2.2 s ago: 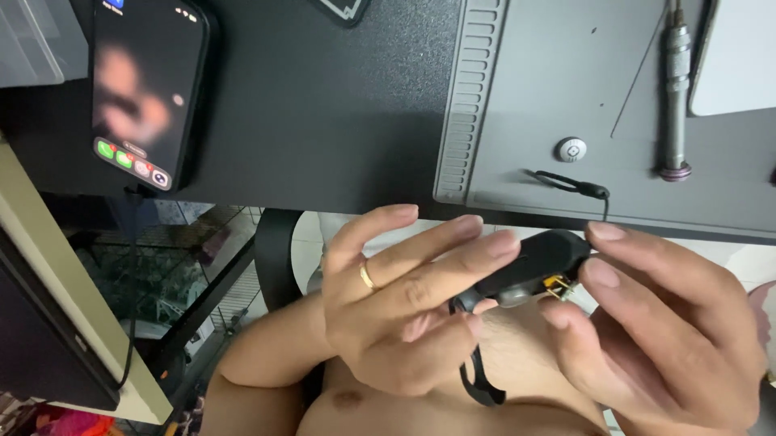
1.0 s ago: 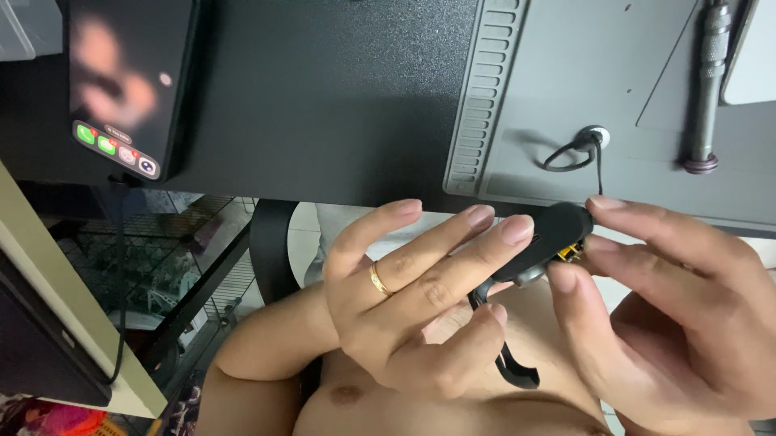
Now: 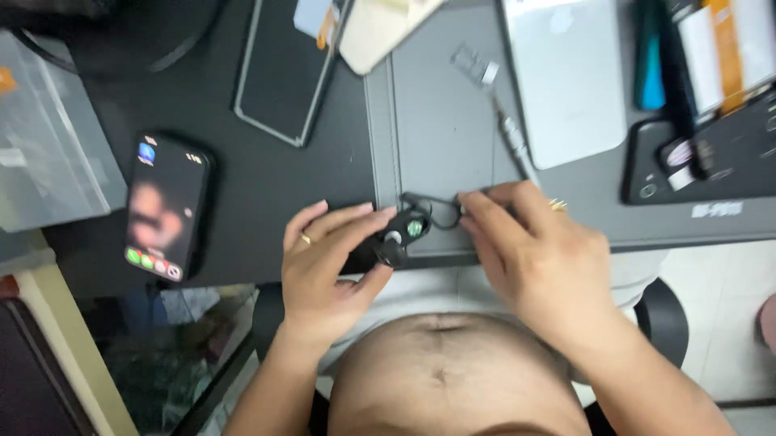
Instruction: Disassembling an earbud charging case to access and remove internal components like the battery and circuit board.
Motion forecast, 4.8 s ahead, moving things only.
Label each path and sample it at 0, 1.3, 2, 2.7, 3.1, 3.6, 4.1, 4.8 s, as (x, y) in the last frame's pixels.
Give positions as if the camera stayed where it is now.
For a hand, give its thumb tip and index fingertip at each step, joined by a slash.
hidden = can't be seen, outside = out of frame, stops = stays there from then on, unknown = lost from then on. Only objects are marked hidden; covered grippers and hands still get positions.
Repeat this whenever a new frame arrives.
black earbud charging case with lanyard: (403, 233) (411, 263) (423, 283) (432, 265) (424, 262) (425, 256) (440, 249) (448, 251)
black earbud with exposed circuit board: (415, 226) (424, 265) (433, 287) hidden hidden (435, 261) (455, 257) (458, 260)
silver screwdriver with purple cap: (519, 151) (570, 247) (503, 307) (498, 282) (493, 277) (503, 272) (505, 266) (550, 335)
left hand: (385, 253)/(389, 216) (424, 276)/(413, 242) (425, 285)/(425, 264) (428, 252)/(424, 243) (414, 263)/(430, 275) (391, 255)/(399, 265) (451, 258)/(429, 232) (448, 246)/(440, 235)
right hand: (470, 215)/(469, 194) (555, 250)/(553, 241) (457, 300)/(457, 261) (453, 278)/(458, 252) (447, 275)/(453, 251) (458, 268)/(468, 245) (463, 262)/(472, 233) (534, 336)/(533, 312)

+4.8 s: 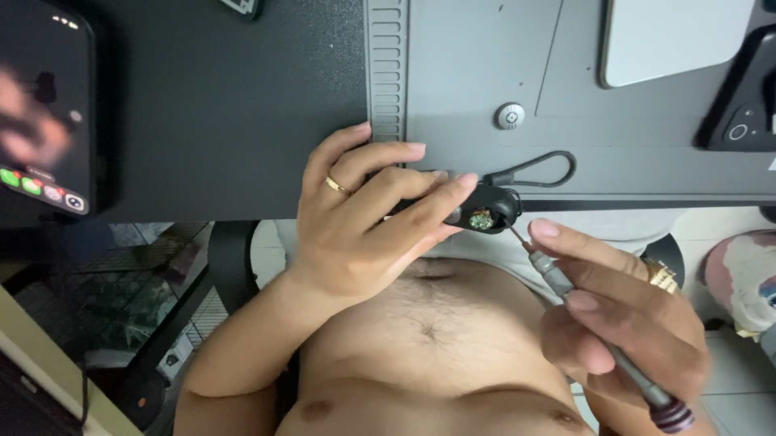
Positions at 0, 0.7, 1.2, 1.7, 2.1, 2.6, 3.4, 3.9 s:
black earbud charging case with lanyard: (470, 207) (478, 203) (480, 199) (478, 195) (374, 133) (349, 121) stops
black earbud with exposed circuit board: (481, 219) (491, 211) (492, 209) (570, 230) (628, 245) (545, 309) (519, 308) (500, 302)
silver screwdriver with purple cap: (597, 328) (601, 283) (607, 296) (651, 251) (673, 218) (664, 303) (652, 338) (629, 366)
left hand: (466, 197)/(463, 184) (478, 202)/(463, 179) (467, 195)/(459, 181) (461, 188)/(460, 177) (361, 121)/(367, 118) (530, 335)/(520, 268) (501, 305)/(506, 285) (486, 288)/(505, 264)
right hand: (585, 337)/(581, 299) (605, 277)/(582, 251) (554, 268)/(570, 237) (552, 239)/(572, 202) (644, 265)/(611, 226) (554, 329)/(553, 273) (535, 321)/(540, 280) (525, 319)/(519, 277)

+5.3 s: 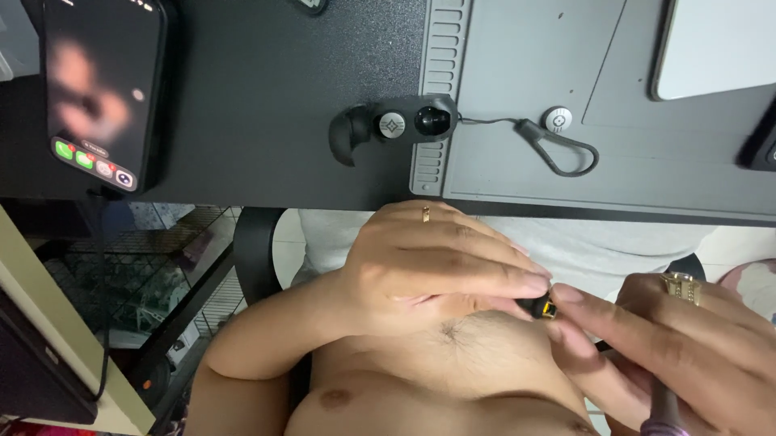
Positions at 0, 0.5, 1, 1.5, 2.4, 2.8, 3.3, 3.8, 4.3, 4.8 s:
black earbud with exposed circuit board: (540, 305) (534, 296) (542, 288) (489, 252) (469, 252) (494, 279) (495, 283) (488, 284) (492, 287) (494, 289)
silver screwdriver with purple cap: (662, 397) (655, 377) (667, 291) (680, 232) (687, 229) (606, 312) (624, 315) (597, 307) (606, 299) (631, 324)
round silver earbud cap: (558, 119) (558, 119) (558, 119) (558, 119) (588, 218) (503, 290) (524, 303) (497, 295) (501, 297) (517, 310)
left hand: (537, 306)/(539, 281) (535, 309)/(535, 271) (533, 306)/(553, 267) (497, 266)/(521, 245) (469, 268)/(485, 236) (493, 299)/(501, 258) (490, 306)/(509, 261) (488, 311)/(496, 262) (491, 315)/(498, 264) (491, 309)/(512, 270)
right hand: (565, 324)/(562, 282) (639, 411)/(573, 287) (553, 292)/(579, 269) (601, 189)/(604, 192) (596, 215)/(601, 198) (515, 297)/(532, 255) (529, 300)/(540, 271) (514, 300)/(523, 266) (513, 302)/(528, 264) (523, 309)/(551, 276)

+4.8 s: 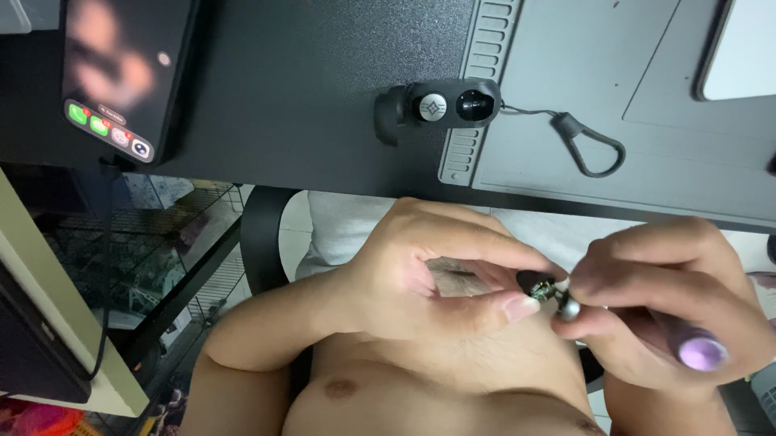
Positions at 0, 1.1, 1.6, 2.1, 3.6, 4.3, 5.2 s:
black earbud with exposed circuit board: (536, 286) (536, 285) (542, 289) (541, 293) (540, 281) (531, 268) (516, 273)
silver screwdriver with purple cap: (672, 327) (655, 248) (661, 322) (660, 332) (660, 306) (628, 283) (610, 300)
round silver earbud cap: (567, 308) (612, 288) (573, 311) (568, 311) (564, 288) (551, 274) (550, 280)
left hand: (533, 306)/(555, 267) (534, 304)/(560, 271) (538, 311)/(561, 265) (536, 317)/(558, 274) (530, 300)/(549, 258) (519, 280)/(531, 269) (515, 284)/(523, 268)
right hand: (557, 307)/(586, 276) (622, 292)/(603, 264) (573, 322)/(594, 278) (561, 330)/(602, 281) (560, 308)/(590, 263) (550, 279)/(556, 243) (568, 285)/(559, 250)

